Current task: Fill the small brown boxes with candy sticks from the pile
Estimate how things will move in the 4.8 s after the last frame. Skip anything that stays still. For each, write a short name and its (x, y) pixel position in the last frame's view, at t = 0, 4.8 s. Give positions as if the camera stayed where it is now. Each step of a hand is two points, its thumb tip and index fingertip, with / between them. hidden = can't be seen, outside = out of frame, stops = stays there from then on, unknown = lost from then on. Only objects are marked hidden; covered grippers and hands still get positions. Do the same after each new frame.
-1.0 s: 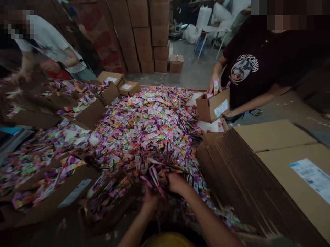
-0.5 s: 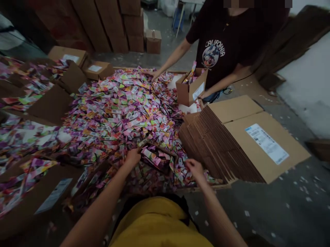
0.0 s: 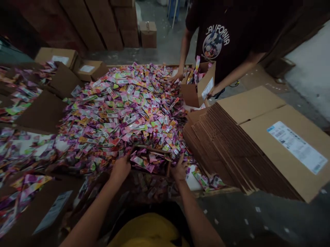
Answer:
small brown cardboard box: (151, 165) (97, 200)
left hand: (126, 163)/(130, 158) (139, 176)/(123, 164)
right hand: (170, 162)/(185, 155) (185, 185)/(183, 183)

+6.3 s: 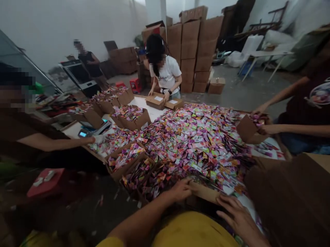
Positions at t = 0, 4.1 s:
small brown cardboard box: (205, 192) (168, 209)
left hand: (197, 198)/(199, 190) (130, 213)/(133, 210)
right hand: (219, 215)/(216, 201) (179, 200)/(177, 205)

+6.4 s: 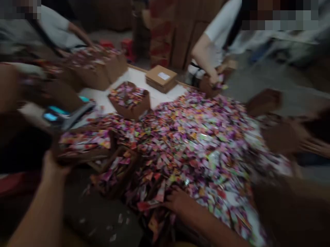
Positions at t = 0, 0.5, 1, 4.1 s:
small brown cardboard box: (154, 198) (149, 195) hidden (147, 194)
right hand: (170, 209)/(166, 210) outside outside outside

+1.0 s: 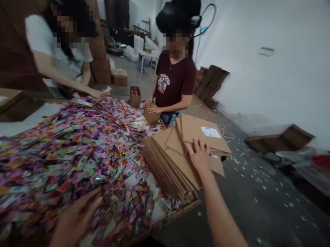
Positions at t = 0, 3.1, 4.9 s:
small brown cardboard box: (204, 135) (102, 243) hidden
right hand: (190, 145)/(196, 140) (115, 236)/(121, 214) (123, 146)/(123, 143)

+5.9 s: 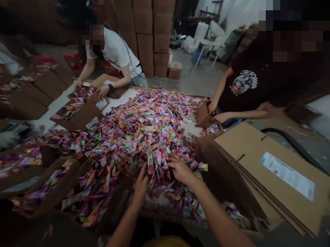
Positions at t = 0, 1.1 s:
left hand: (153, 173)/(150, 162) (143, 182)/(139, 162)
right hand: (170, 170)/(165, 172) (177, 182)/(178, 175)

